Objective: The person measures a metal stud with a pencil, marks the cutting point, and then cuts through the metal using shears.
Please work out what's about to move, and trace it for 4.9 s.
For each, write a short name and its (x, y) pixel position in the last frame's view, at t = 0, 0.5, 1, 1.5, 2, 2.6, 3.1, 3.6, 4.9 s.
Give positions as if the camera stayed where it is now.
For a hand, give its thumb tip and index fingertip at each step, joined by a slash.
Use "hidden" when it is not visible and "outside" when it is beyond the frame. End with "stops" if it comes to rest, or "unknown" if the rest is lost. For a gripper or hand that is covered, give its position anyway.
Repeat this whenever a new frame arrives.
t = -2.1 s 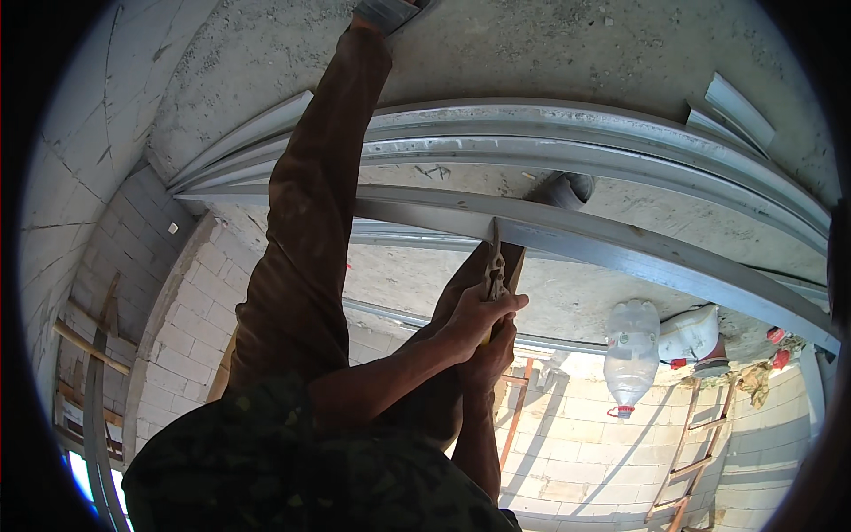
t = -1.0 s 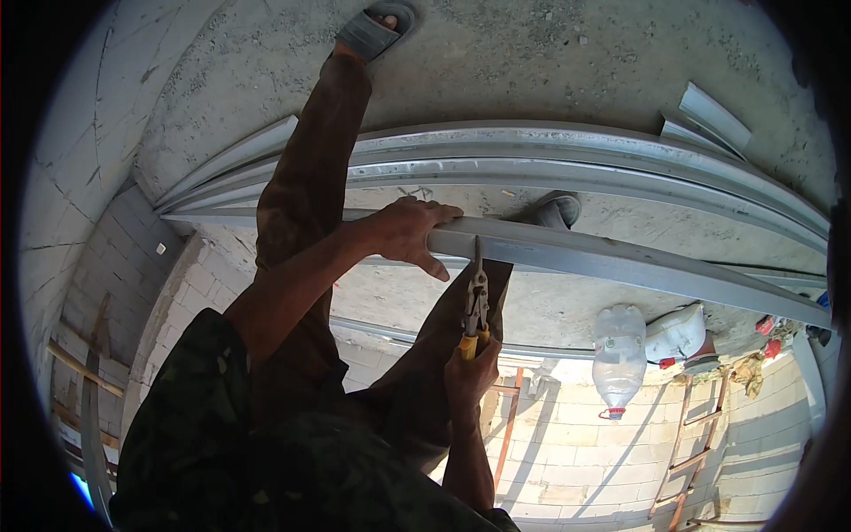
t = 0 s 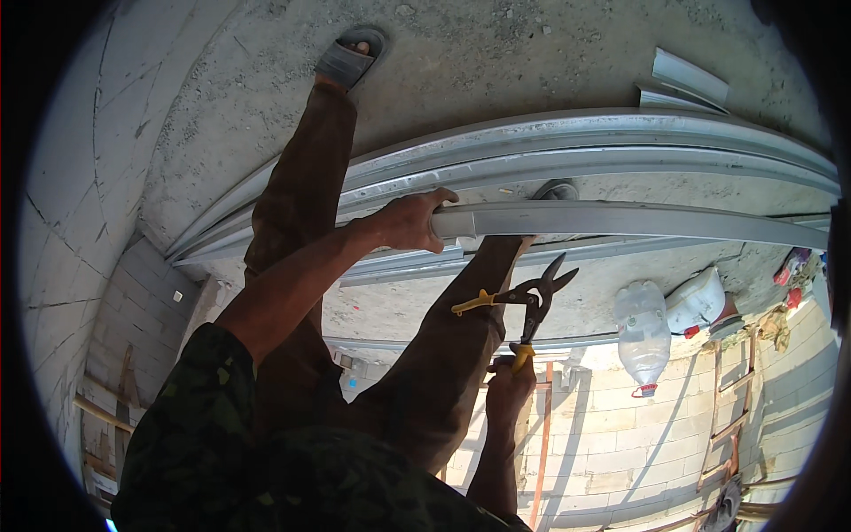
yellow-handled metal shears: (529, 301) (602, 283) (585, 259) (758, 208) (801, 179) (703, 190) (672, 181) (670, 178) (662, 282)
long silver metal stud: (505, 219) (503, 237) (473, 309) (486, 228) (483, 169) (495, 142) (504, 149) (532, 131) (468, 108)
left hand: (435, 249)/(452, 203) (432, 259)/(440, 239) (379, 348)/(389, 317) (354, 267)/(362, 224) (378, 178)/(387, 167) (420, 198)/(417, 143) (469, 159)/(448, 140) (465, 139)/(454, 118) (266, 242)/(256, 215)
right hand: (507, 370)/(512, 348) (570, 305)/(573, 288) (597, 306)/(590, 291) (680, 259)/(683, 232) (723, 188)/(717, 152) (700, 175)/(685, 153) (675, 170)/(665, 153) (642, 156)/(635, 154) (626, 291)/(621, 290)

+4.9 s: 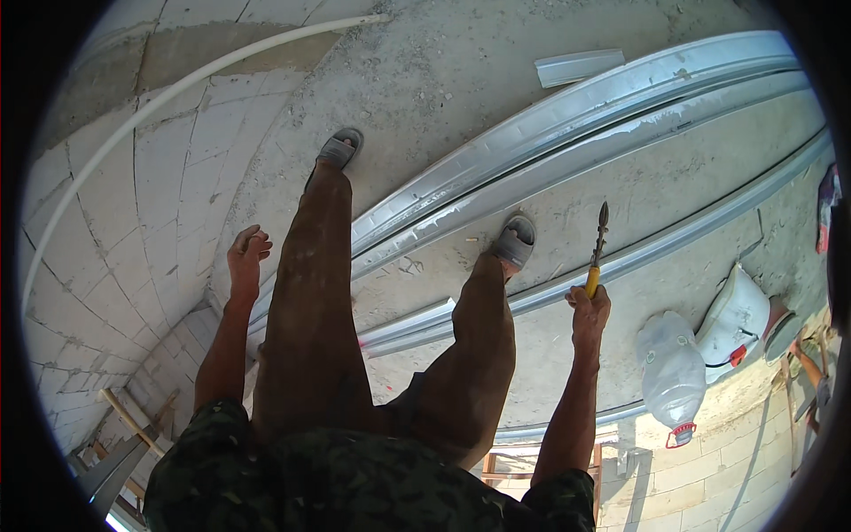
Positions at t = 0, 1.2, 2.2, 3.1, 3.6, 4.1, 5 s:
yellow-handled metal shears: (597, 253) (591, 252) (573, 255) stops
long silver metal stud: (445, 184) (445, 184) (464, 153) (490, 153) (452, 177) (485, 144) (382, 197)
left hand: (260, 233)/(262, 226) (380, 203)/(366, 182) (401, 222)/(395, 181) (391, 234)/(386, 198) (385, 233)/(381, 200) (382, 228)/(376, 199) (352, 243)/(344, 216)
right hand: (579, 289)/(579, 292) (574, 280)/(582, 282) (634, 90)/(638, 91) (624, 93)/(624, 92) (627, 93)/(624, 87) (644, 79)/(636, 76) (587, 74)/(585, 65)

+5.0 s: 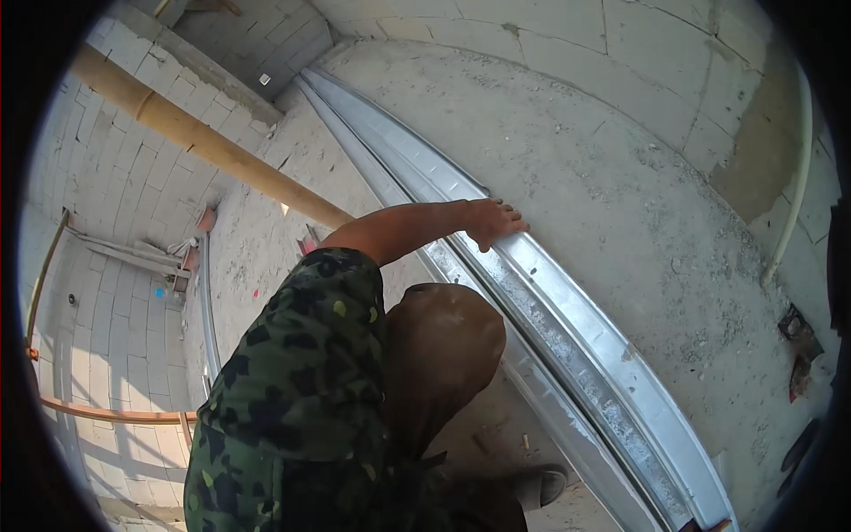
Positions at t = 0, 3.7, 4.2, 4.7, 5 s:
long silver metal stud: (545, 279) (595, 504) (581, 490) (582, 449) (614, 446)
right hand: (733, 511)/(734, 501) outside outside unknown

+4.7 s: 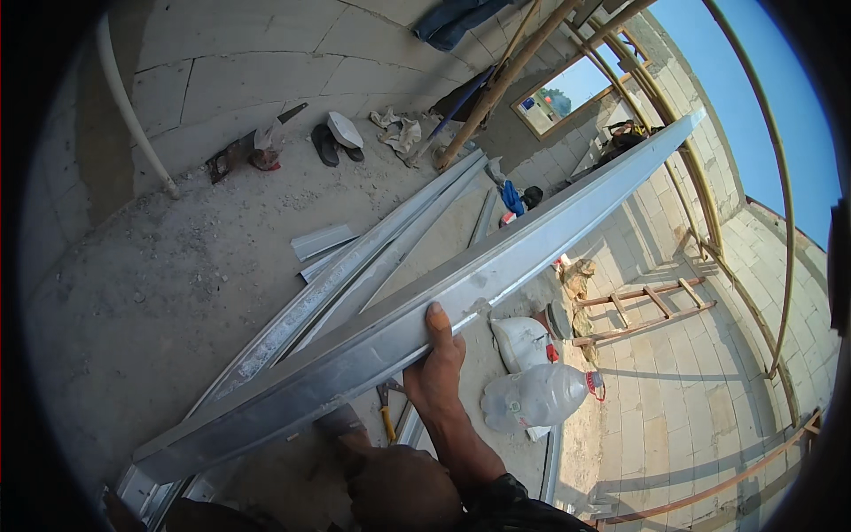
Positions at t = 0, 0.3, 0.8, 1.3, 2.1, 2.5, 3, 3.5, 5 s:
yellow-handled metal shears: (387, 403) (387, 403) (387, 403) (387, 403) (387, 403) (387, 403) (387, 403) (387, 403) (294, 364)
long silver metal stud: (279, 396) (271, 369) (262, 345) (231, 349) (263, 316) (246, 324) (253, 328) (237, 312) (228, 322)
left hand: (132, 512)/(111, 488) (153, 503)/(134, 481) (198, 444)/(180, 416) (194, 427)/(173, 384) (205, 408)/(185, 361) (194, 408)/(178, 359) (194, 418)/(177, 364) (186, 396)/(168, 345) (335, 390)/(325, 389)
right hand: (439, 306)/(419, 297) (459, 218)/(449, 213) (462, 174)/(452, 176) (471, 156)/(465, 159) (437, 183)/(426, 184) (360, 222)/(353, 244) (378, 211)/(365, 221) (354, 208)/(349, 227) (383, 369)/(392, 365)

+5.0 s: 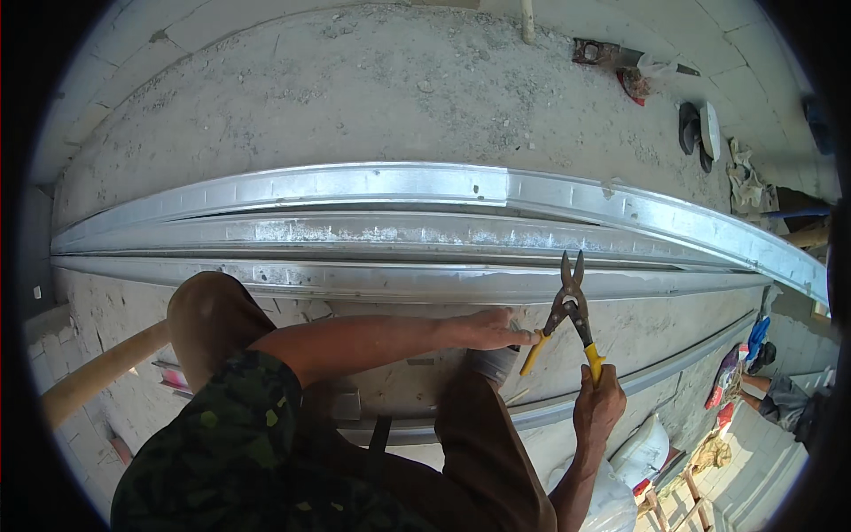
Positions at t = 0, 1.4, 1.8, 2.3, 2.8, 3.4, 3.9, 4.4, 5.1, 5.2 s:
yellow-handled metal shears: (569, 313) (510, 260) (513, 259) (510, 252) (509, 256) (510, 261) (511, 261) (508, 263) (500, 272) (502, 273)
left hand: (532, 340)/(521, 323) (505, 270)/(523, 289) (499, 271)/(523, 286) (508, 279)/(521, 284) (513, 290)/(522, 283) (512, 294)/(519, 281) (513, 300)/(520, 284) (506, 308)/(515, 284) (435, 214)/(445, 159) (434, 218)/(446, 170)
right hand: (583, 369)/(594, 377) (502, 303)/(519, 307) (500, 299)/(518, 301) (497, 296)/(514, 293) (497, 303)/(514, 291) (494, 313)/(536, 297) (495, 315)/(511, 297) (491, 318)/(507, 298) (483, 324)/(503, 308) (483, 324)/(504, 310)

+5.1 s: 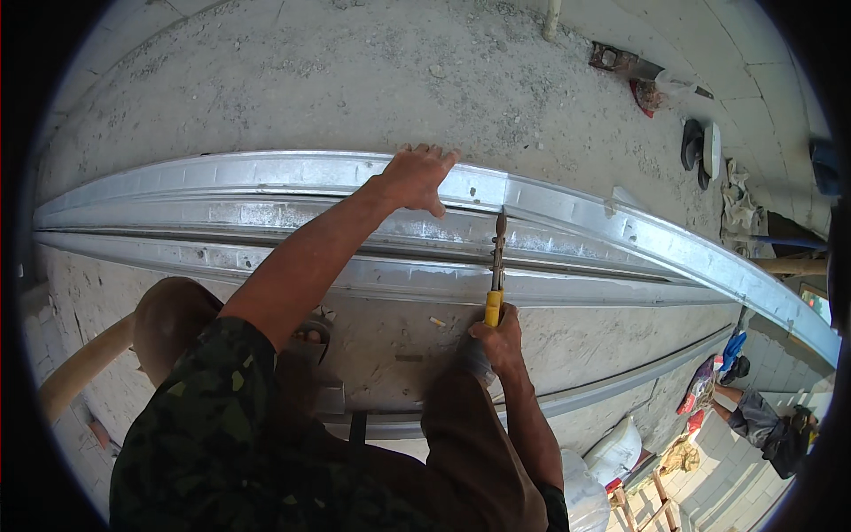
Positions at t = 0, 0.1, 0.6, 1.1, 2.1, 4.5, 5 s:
yellow-handled metal shears: (496, 273) (498, 273) (495, 277) (487, 281) (475, 299) (540, 376) (540, 376)
long silver metal stud: (503, 193) (506, 193) (501, 194) (500, 199) (496, 228) (508, 220) (593, 224)
left hand: (436, 208)/(452, 151) (435, 211)/(452, 162) (431, 209)/(447, 167) (427, 216)/(443, 172) (417, 243)/(433, 195) (362, 225)/(379, 177) (463, 224)/(481, 180)
right hand: (476, 325)/(496, 309) (476, 324)/(497, 310) (471, 326)/(494, 312) (456, 330)/(482, 315) (448, 346)/(485, 324) unknown

